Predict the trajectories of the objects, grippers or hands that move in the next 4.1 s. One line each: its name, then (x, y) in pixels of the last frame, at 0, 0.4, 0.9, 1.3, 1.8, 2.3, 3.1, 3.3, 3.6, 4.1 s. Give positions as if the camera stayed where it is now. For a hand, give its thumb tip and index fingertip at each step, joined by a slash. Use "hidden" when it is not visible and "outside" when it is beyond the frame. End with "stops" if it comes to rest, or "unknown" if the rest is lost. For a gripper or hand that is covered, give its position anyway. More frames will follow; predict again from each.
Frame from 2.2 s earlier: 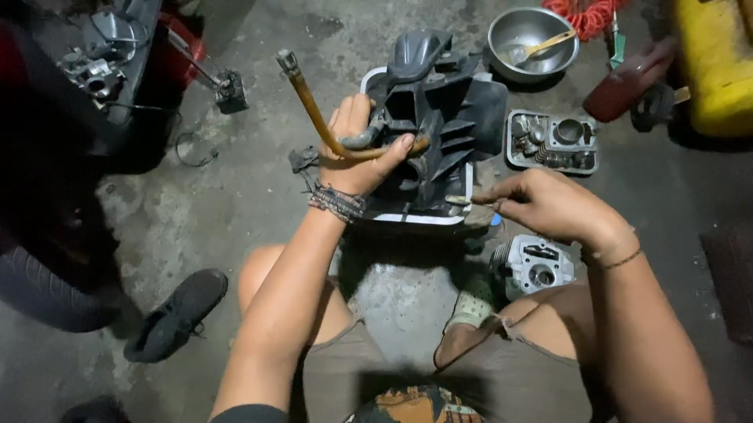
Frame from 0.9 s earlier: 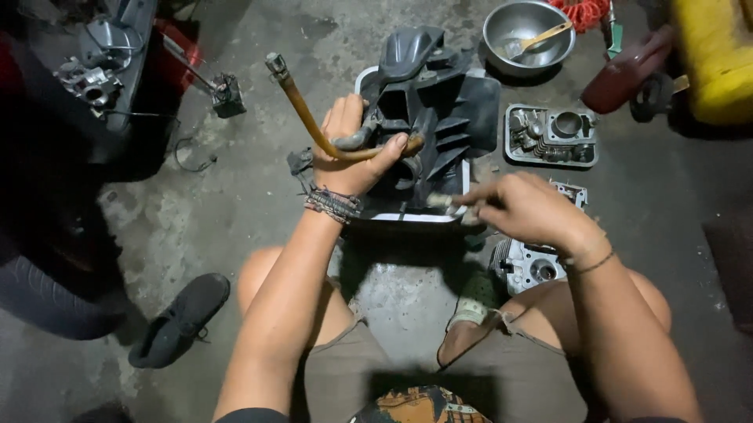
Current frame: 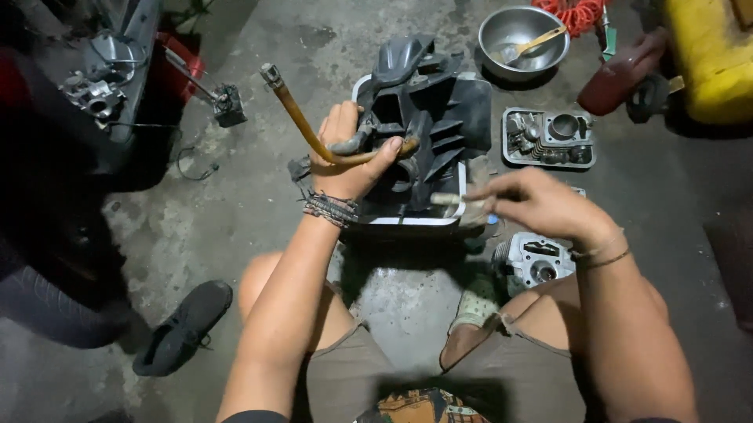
pale cleaning toothbrush: (459, 200) (455, 199) (470, 186) (454, 204) (446, 211) (460, 192) (464, 215) (458, 199) (445, 203) (456, 171)
right hand: (492, 206)/(477, 206) (488, 210)/(474, 206) (486, 205)/(478, 189) (475, 219)/(458, 197) (474, 226)/(456, 210) (478, 216)/(468, 192) (484, 221)/(469, 215) (475, 212)/(460, 202) (461, 220)/(451, 200) (460, 190)/(456, 171)

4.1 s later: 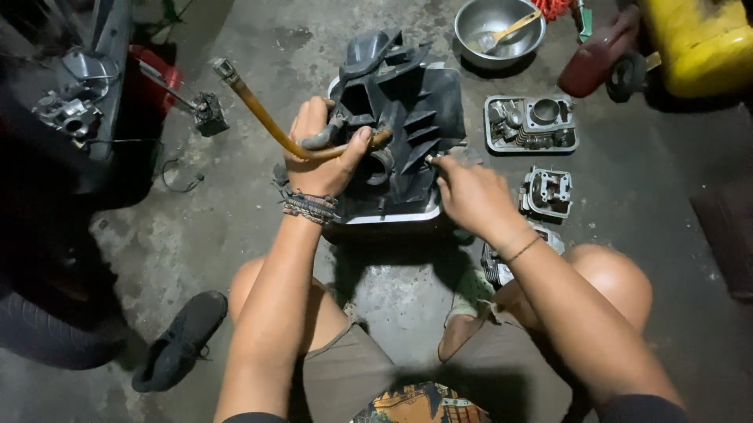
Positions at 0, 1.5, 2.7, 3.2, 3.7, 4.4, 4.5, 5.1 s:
pale cleaning toothbrush: (438, 163) (424, 196) (449, 161) (456, 124) (461, 109) (448, 93) (456, 79) (452, 91)
right hand: (443, 182)/(439, 163) (430, 236)/(427, 189) (483, 168)/(470, 158) (484, 147)/(471, 129) (492, 146)/(479, 116) (478, 120)/(464, 97) (493, 106)/(479, 82) (488, 125)/(474, 97)

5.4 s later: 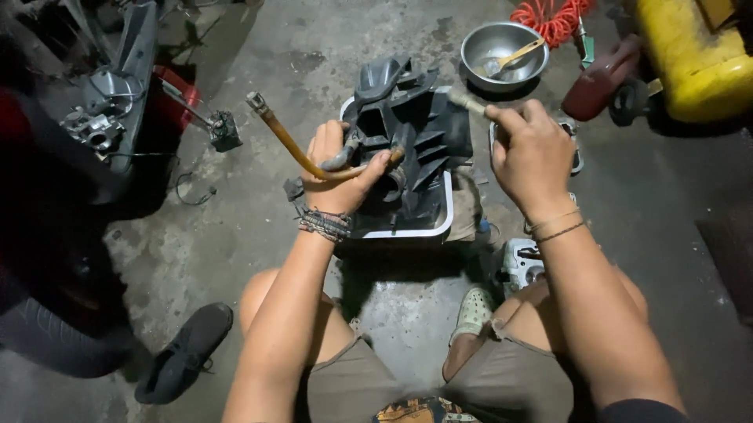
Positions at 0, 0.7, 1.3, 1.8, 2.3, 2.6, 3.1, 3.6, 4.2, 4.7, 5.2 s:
pale cleaning toothbrush: (474, 106) (476, 130) (448, 120) (414, 141) (405, 138) (407, 144) (408, 118) (397, 113) (400, 108) (432, 97) (432, 83)
left hand: (396, 156)/(351, 134) (395, 152)/(351, 133) (394, 155)/(351, 134) (392, 156)/(348, 134) (391, 155)/(350, 138) (396, 155)/(352, 139) (400, 158)/(355, 139) (399, 156)/(351, 137) (393, 172)/(353, 139) stops
right hand: (499, 145)/(487, 113) (509, 161)/(499, 136) (474, 150)/(460, 128) (435, 173)/(421, 147) (421, 162)/(413, 137) (417, 157)/(411, 128) (425, 157)/(412, 115) (428, 150)/(404, 114) (431, 106)/(430, 98) (469, 77)/(481, 75) (462, 102)/(457, 100)

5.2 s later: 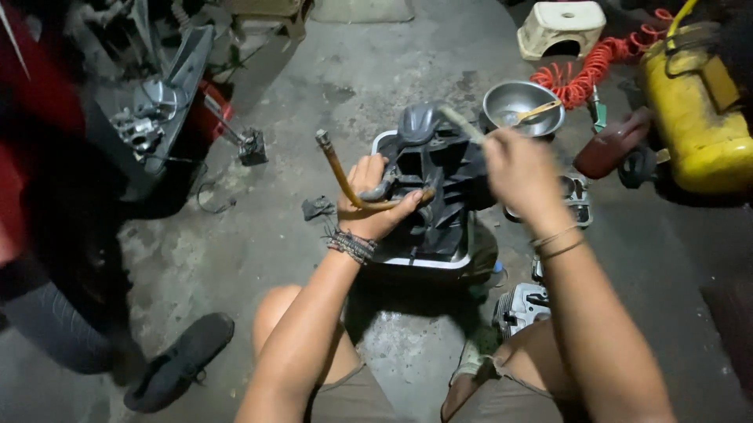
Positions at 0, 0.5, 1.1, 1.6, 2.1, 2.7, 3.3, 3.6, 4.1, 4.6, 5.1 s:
pale cleaning toothbrush: (465, 125) (443, 164) (437, 117) (435, 98) (416, 127) (430, 132) (420, 114) (414, 104) (451, 102) (466, 100) (467, 104)
right hand: (492, 145)/(485, 142) (465, 186)/(460, 180) (447, 113)/(474, 113) (458, 84)/(469, 91) (435, 125)/(452, 127) (457, 134)/(468, 139) (441, 105)/(459, 106) (435, 83)/(445, 83) (462, 98)/(479, 100) (480, 100)/(492, 103) (487, 107)/(503, 107)

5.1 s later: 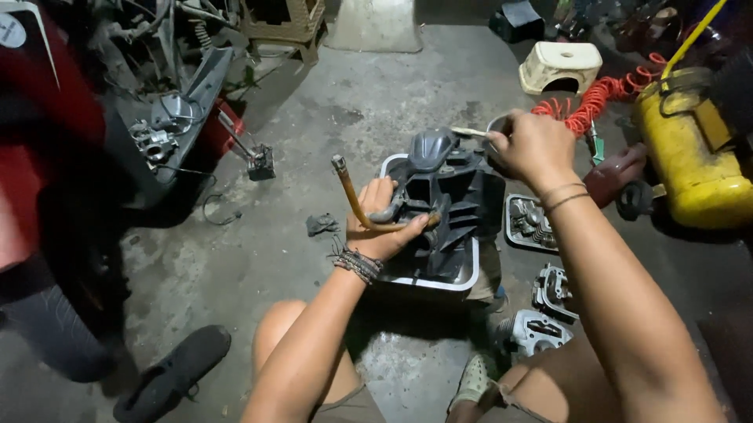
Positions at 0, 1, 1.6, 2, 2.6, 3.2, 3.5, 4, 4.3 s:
pale cleaning toothbrush: (475, 133) (442, 135) (471, 130) (478, 150) (494, 167) (505, 161) (477, 189) (470, 174) (476, 210)
right hand: (495, 137)/(510, 138) (454, 113)/(464, 118) (488, 131)/(501, 131) (500, 159)/(514, 160) (514, 176)/(527, 183) (522, 172)/(532, 178) (494, 200)/(504, 202) (492, 188)/(498, 193) (499, 224)/(505, 224)

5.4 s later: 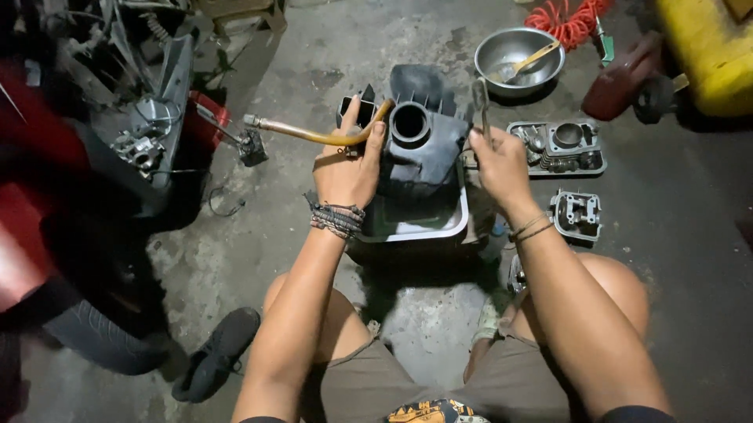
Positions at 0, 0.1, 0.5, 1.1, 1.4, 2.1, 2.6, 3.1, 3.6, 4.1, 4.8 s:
black plastic air box with amber hose: (412, 135) (411, 131) (410, 132) (411, 138) (408, 146) (405, 151) (406, 148) (404, 142) (397, 137) (398, 135) (405, 133)
pale cleaning toothbrush: (482, 109) (487, 99) (496, 87) (476, 118) (458, 138) (460, 200) (467, 177) (465, 171) (462, 147) (449, 162) (528, 221)
left hand: (382, 128)/(357, 96) (385, 129)/(359, 97) (405, 157)/(369, 113) (415, 171)/(385, 150) (417, 177)/(388, 161) (409, 183)/(395, 155) (408, 177)/(394, 150) (407, 162)/(389, 139) (404, 156)/(386, 133) (403, 152)/(387, 130) (412, 144)/(383, 114)
right hand: (470, 136)/(469, 149) (473, 125)/(469, 138) (482, 109)/(477, 126) (502, 151)/(496, 100) (474, 202)/(457, 151) (485, 239)/(461, 205) (492, 221)/(472, 188) (490, 214)/(469, 177) (480, 188)/(467, 150) (461, 202)/(450, 167) (520, 223)/(513, 225)

